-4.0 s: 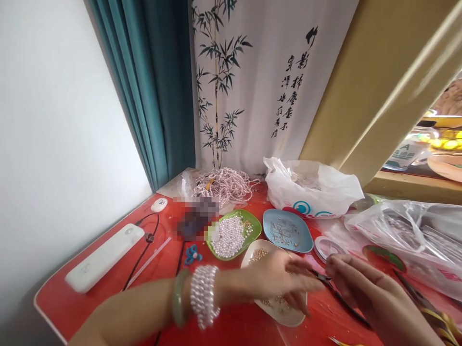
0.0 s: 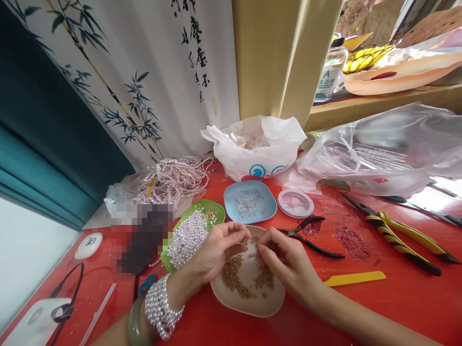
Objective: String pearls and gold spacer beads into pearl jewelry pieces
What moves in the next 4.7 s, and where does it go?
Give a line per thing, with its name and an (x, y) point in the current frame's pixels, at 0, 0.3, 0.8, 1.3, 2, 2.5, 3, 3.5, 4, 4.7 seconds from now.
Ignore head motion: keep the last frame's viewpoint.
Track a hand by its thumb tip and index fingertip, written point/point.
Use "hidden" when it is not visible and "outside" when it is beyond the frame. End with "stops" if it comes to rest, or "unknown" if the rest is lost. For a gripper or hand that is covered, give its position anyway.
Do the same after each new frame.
length of clear beading line: (253, 239) (254, 239) (253, 240) (258, 237) (259, 233) (265, 235) (271, 225) stops
left hand: (250, 233)/(247, 233) (252, 234)/(249, 235) (252, 235)/(250, 234) (216, 208)/(217, 204) (213, 215)/(219, 216) (227, 235)/(231, 245) (227, 222)/(232, 227) (240, 209)/(247, 214) (249, 217)/(255, 220) (238, 223)/(245, 229)
right hand: (262, 245)/(265, 256) (262, 245)/(264, 255) (259, 242)/(261, 255) (262, 235)/(264, 249) (262, 233)/(264, 247) (267, 235)/(266, 246) (275, 227)/(273, 236) stops

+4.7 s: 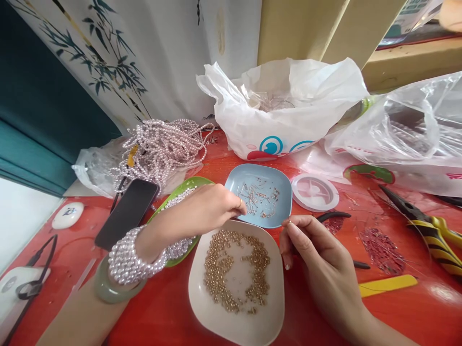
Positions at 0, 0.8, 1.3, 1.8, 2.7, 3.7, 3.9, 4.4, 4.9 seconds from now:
length of clear beading line: (286, 222) (284, 222) (284, 223) (283, 224) (270, 246) (268, 245) (268, 245) (267, 244) (265, 248)
small gold bead tip: hidden hidden hidden (252, 198) (268, 243) stops
left hand: (238, 212)/(246, 220) (247, 201)/(249, 205) (248, 202)/(247, 209) (249, 196)/(250, 196) (266, 241)/(259, 235) (266, 241)/(259, 238) (266, 241)/(260, 240) (265, 243)/(262, 239) (266, 244)/(264, 244)
right hand: (288, 225)/(285, 236) (288, 225)/(284, 235) (286, 225)/(284, 235) (288, 226)/(285, 239) (279, 257)/(276, 272) (275, 255)/(273, 274) (277, 255)/(273, 271) (269, 250)/(264, 259) (265, 253)/(258, 257)

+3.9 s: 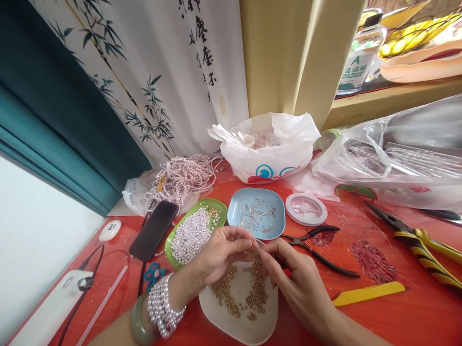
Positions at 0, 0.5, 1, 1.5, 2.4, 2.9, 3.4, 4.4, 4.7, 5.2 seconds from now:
left hand: (256, 242)/(253, 242) (255, 243)/(254, 240) (256, 243)/(254, 244) (209, 213)/(213, 213) (205, 210)/(207, 212) (209, 210)/(209, 212) (209, 207)/(210, 211) (214, 214)/(213, 213) (213, 210)/(213, 212) (217, 203)/(216, 205)
right hand: (263, 252)/(263, 267) (259, 250)/(257, 258) (258, 253)/(253, 258) (261, 248)/(259, 255) (257, 250)/(257, 255) (258, 249)/(256, 256) (259, 249)/(258, 257) (260, 249)/(259, 258) stops

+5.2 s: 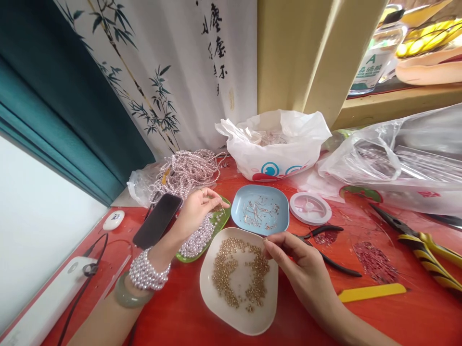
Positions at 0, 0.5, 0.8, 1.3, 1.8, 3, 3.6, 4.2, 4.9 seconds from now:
left hand: (223, 198)/(221, 200) (246, 221)/(242, 222) (252, 225)/(248, 226) (253, 227)/(251, 230) (254, 228)/(250, 229) (276, 253)/(271, 254) (266, 254)/(267, 256) (267, 253)/(269, 257) (261, 248)/(261, 253)
right hand: (267, 243)/(266, 255) (264, 246)/(263, 260) (262, 249)/(260, 262) (263, 248)/(261, 261) (261, 248)/(260, 261) (273, 248)/(268, 253) (274, 240)/(267, 243) (272, 244)/(266, 248) (272, 252)/(258, 245)

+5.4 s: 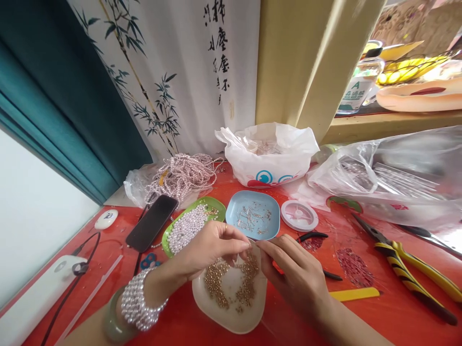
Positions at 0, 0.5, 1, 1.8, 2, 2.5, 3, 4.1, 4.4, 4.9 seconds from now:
length of clear beading line: (253, 243) (253, 244) (253, 242) (253, 243) (254, 245) (255, 247) (254, 242) (255, 265) (258, 268) (272, 298)
left hand: (250, 245)/(252, 250) (251, 246)/(253, 248) (249, 245)/(250, 248) (246, 249)/(251, 254) (248, 250)/(251, 255) (240, 250)/(249, 256) (240, 246)/(247, 256) (249, 266)/(250, 268) (249, 269)/(253, 275) (261, 297)/(273, 308)
right hand: (264, 251)/(254, 250) (262, 253)/(252, 248) (262, 251)/(253, 248) (259, 254)/(252, 247) (259, 253)/(253, 250) (263, 251)/(260, 257) (264, 249)/(260, 258) (312, 267)/(301, 257) (357, 284)/(346, 268) (279, 303)/(266, 317)

